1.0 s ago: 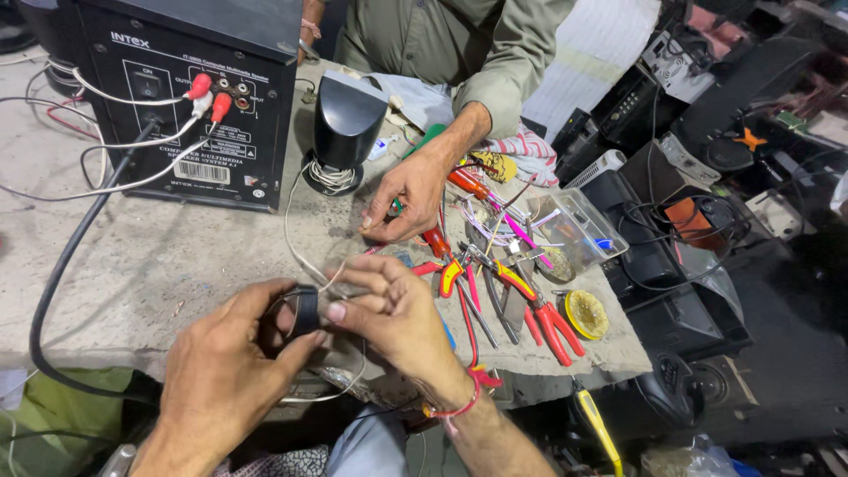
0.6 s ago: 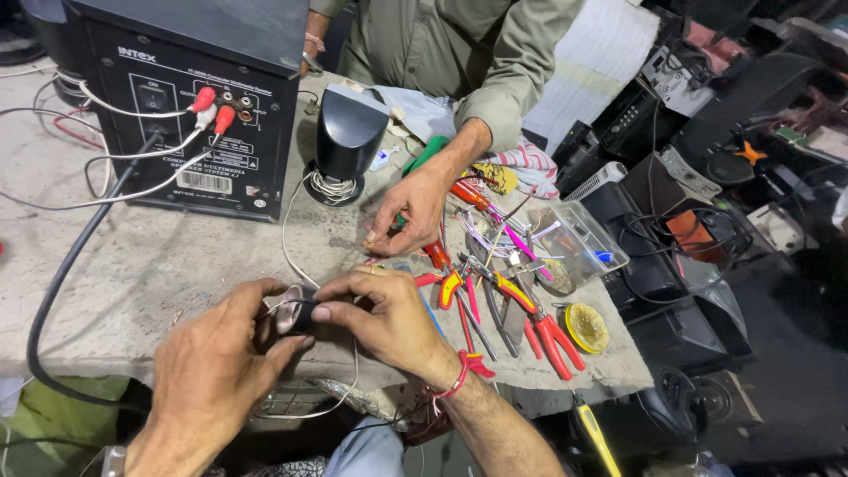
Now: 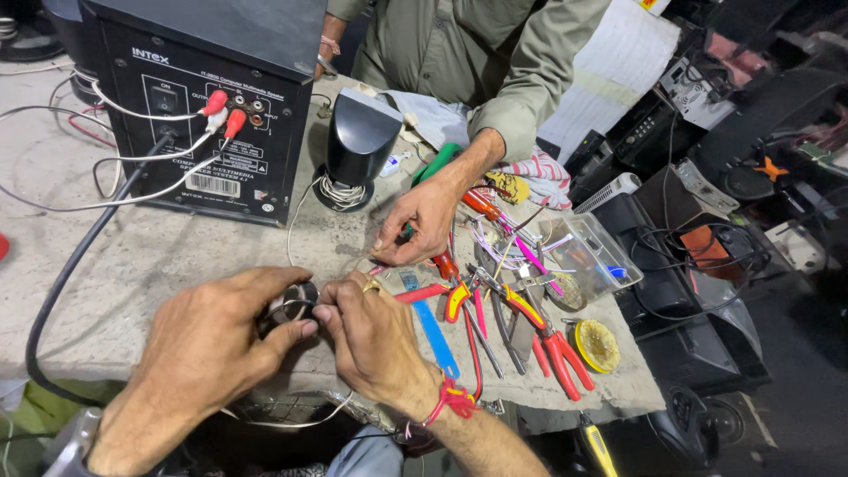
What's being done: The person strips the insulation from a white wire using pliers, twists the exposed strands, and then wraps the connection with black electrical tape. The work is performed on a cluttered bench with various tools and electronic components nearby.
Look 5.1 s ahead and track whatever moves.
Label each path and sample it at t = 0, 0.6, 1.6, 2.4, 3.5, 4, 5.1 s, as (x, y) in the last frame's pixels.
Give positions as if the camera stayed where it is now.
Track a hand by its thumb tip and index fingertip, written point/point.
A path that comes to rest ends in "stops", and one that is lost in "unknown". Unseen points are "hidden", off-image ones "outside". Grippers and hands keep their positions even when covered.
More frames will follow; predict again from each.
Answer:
black electrical tape roll: (290, 305) (283, 289) (307, 280) hidden hidden hidden hidden
white wire with red RCA plug: (309, 306) (291, 313) (296, 313) (312, 306) (327, 333) (336, 330) (295, 297)
left hand: (310, 327)/(304, 273) (288, 334)/(287, 266) (297, 309)/(285, 268) (324, 323)/(299, 295) (318, 286)/(306, 291) (340, 280)/(318, 287) (235, 344)/(267, 264)
right hand: (319, 310)/(326, 296) (315, 316)/(319, 308) (329, 309)/(331, 308) (328, 306)/(334, 300) (327, 292)/(329, 291) (327, 476)/(323, 466) (351, 261)/(343, 249)

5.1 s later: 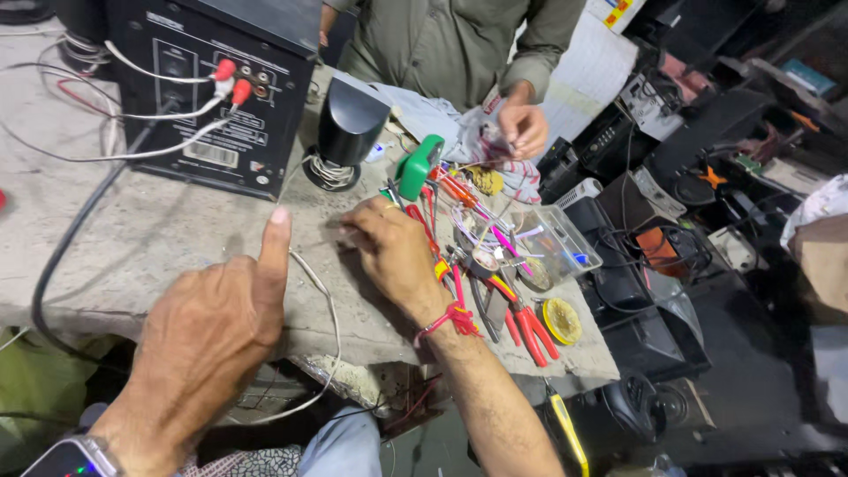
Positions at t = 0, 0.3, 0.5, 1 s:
white wire with red RCA plug: (295, 256) (291, 270) (252, 255) (222, 251)
left hand: (239, 295)/(275, 219) (247, 323)/(261, 235) (176, 201)/(129, 139) outside
right hand: (345, 228)/(339, 217) (301, 163)/(293, 148) (266, 100)/(272, 87) (246, 92)/(247, 75)

